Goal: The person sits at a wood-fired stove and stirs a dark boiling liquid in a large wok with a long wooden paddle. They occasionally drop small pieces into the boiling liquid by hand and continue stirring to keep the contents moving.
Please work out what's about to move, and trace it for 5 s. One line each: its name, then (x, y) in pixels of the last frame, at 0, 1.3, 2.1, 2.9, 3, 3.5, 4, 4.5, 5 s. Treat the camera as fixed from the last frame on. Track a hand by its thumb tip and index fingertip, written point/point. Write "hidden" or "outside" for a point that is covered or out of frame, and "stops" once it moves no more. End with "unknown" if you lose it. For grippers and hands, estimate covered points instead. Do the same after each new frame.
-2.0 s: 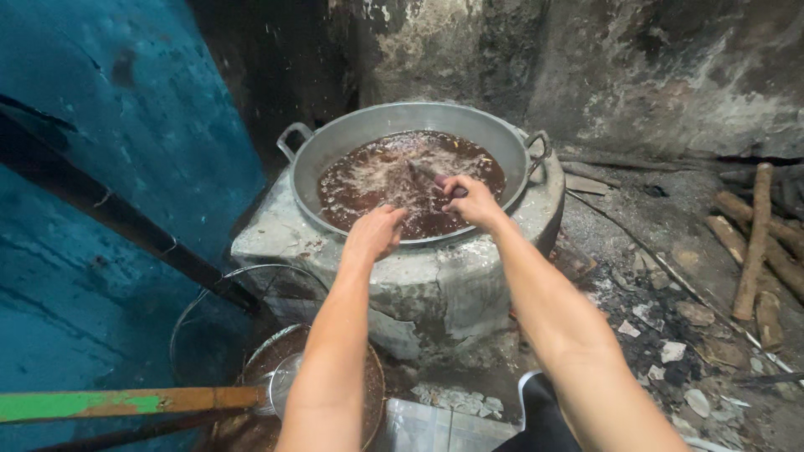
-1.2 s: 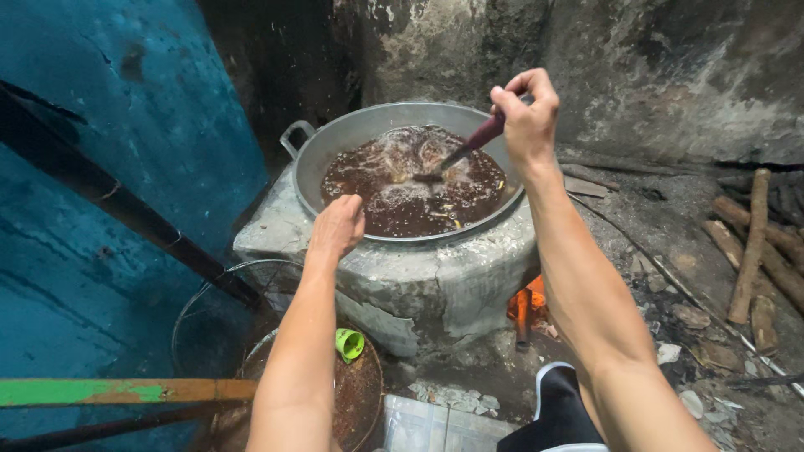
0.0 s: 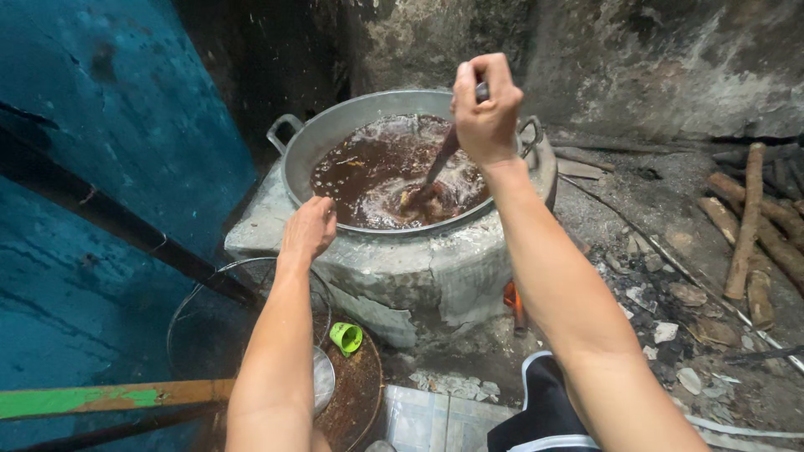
long stirring paddle with maroon handle: (448, 147) (435, 148) (515, 106) (437, 135) (432, 138) (412, 154) (418, 159) (452, 137) (504, 116)
left hand: (333, 213)/(330, 209) (332, 222)/(330, 218) (321, 224)/(321, 216) (320, 225)/(321, 216) (320, 225)/(320, 217) (322, 225)/(321, 220) (326, 229)/(325, 221) (326, 224)/(325, 219) (328, 222)/(329, 216)
right hand: (464, 64)/(467, 76) (463, 132)/(462, 140) outside/(563, 25) (477, 56)/(461, 78) (471, 71)/(459, 89) (444, 132)/(438, 134) (443, 162)/(441, 161) (481, 112)/(480, 114) (570, 51)/(569, 43)

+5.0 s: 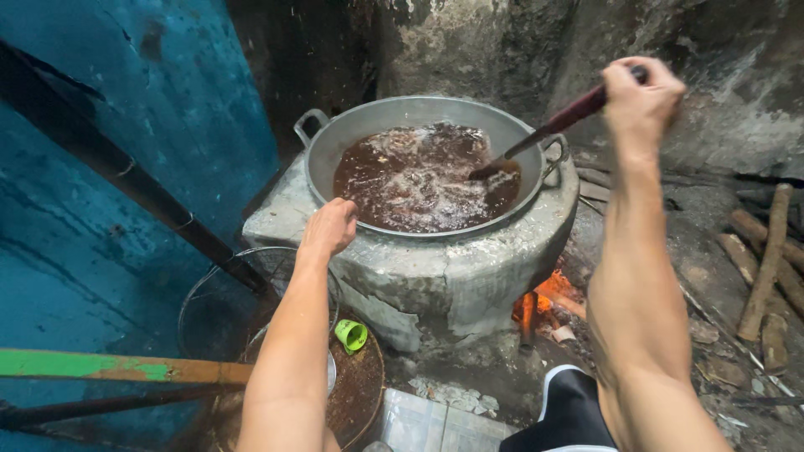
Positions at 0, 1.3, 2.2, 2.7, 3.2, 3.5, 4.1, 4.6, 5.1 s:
long stirring paddle with maroon handle: (543, 132) (446, 162) (462, 157) (479, 137) (500, 140) (492, 144) (450, 159) (450, 169) (474, 157)
left hand: (353, 219)/(354, 213) (342, 222)/(340, 217) (341, 224)/(342, 218) (339, 222)/(341, 215) (340, 223)/(342, 216) (338, 224)/(338, 218) stops
right hand: (617, 74)/(617, 66) (470, 148)/(479, 144) (492, 148)/(496, 137) (536, 83)/(536, 83) (580, 45)/(586, 44) (555, 46)/(567, 42) (454, 122)/(468, 122) (455, 177)/(458, 167) (502, 159)/(505, 145)

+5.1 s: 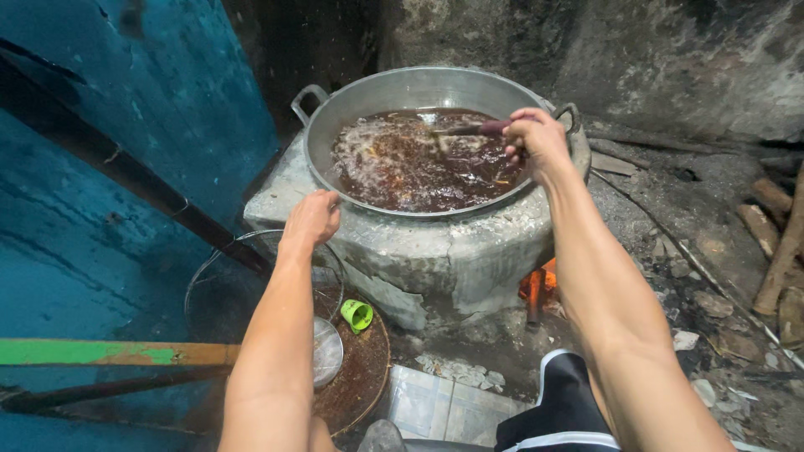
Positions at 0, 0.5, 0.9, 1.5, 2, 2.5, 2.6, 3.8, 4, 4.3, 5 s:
long stirring paddle with maroon handle: (477, 129) (511, 104) (526, 109) (454, 132) (456, 136) (470, 152) (469, 150) (458, 117) (473, 110) (504, 106) (459, 126)
right hand: (507, 130)/(511, 116) (563, 24)/(549, 51) outside/(577, 13) (450, 84)/(446, 90) (472, 141)/(473, 137) (504, 183)/(509, 169) (500, 182)/(507, 163) (490, 86)/(495, 75) (511, 59)/(514, 49) (567, 15)/outside (493, 32)/(508, 26)

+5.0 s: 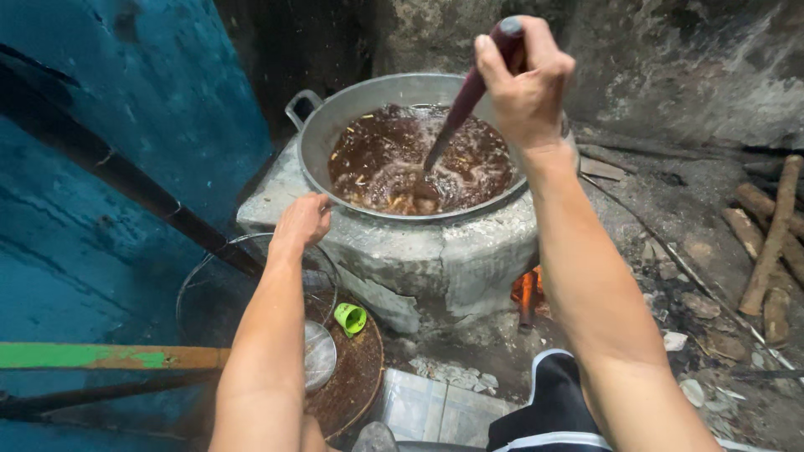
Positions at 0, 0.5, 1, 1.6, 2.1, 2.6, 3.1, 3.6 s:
long stirring paddle with maroon handle: (450, 128) (432, 140) (442, 154) (451, 133) (476, 118) (517, 114) (461, 127) (446, 141)
right hand: (482, 37)/(495, 32) (454, 120)/(463, 107) (461, 180)/(467, 164) (467, 139)/(477, 127) (516, 64)/(530, 68) (601, 2)/(610, 9) (472, 40)/(493, 39) (446, 113)/(463, 109)

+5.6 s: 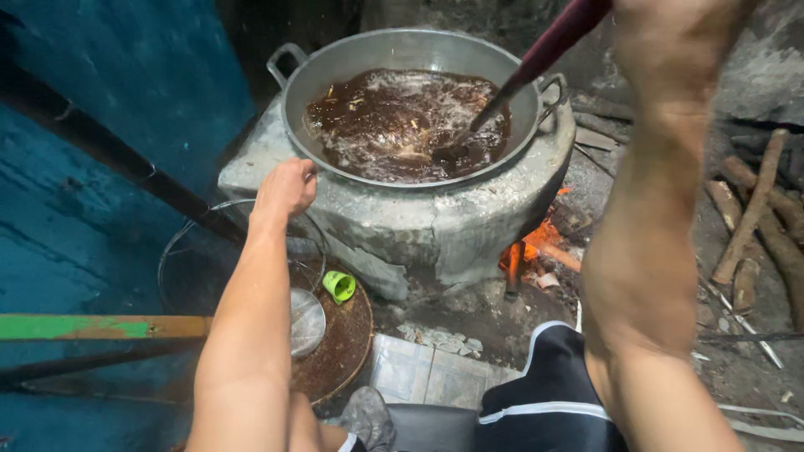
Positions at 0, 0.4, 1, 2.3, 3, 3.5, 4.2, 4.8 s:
long stirring paddle with maroon handle: hidden hidden (442, 101) (454, 82) (532, 70) (465, 88) (436, 102) (447, 105)
left hand: (312, 179)/(314, 171) (313, 177)/(314, 168) (312, 177)/(312, 169) (306, 179)/(305, 175) (307, 181)/(307, 172) (308, 179)/(307, 173) (323, 197)/(325, 190) (332, 193)/(332, 189)

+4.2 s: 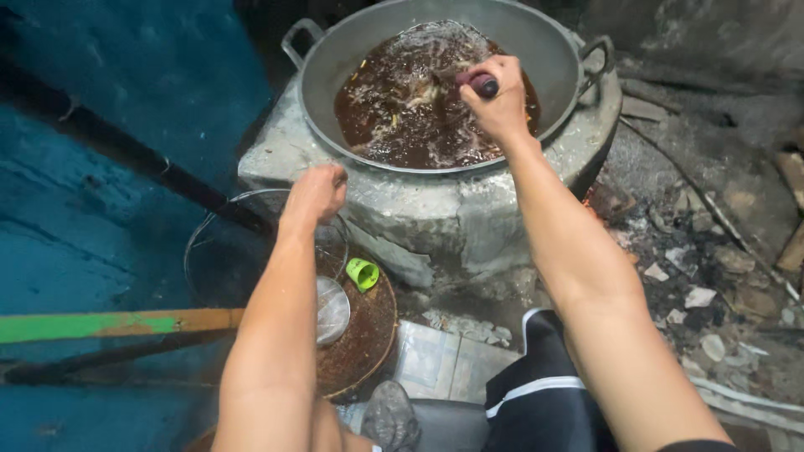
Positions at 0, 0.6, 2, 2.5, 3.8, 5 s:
long stirring paddle with maroon handle: (462, 78) (475, 80) (563, 59) (568, 54) (463, 93) (516, 64)
left hand: (341, 187)/(343, 179) (350, 183)/(350, 178) (345, 165)/(348, 158) (329, 164)/(330, 160) (332, 176)/(335, 170) (336, 173)/(337, 166)
right hand: (461, 87)/(467, 74) (484, 89)/(484, 80) outside outside (478, 99)/(483, 96) outside

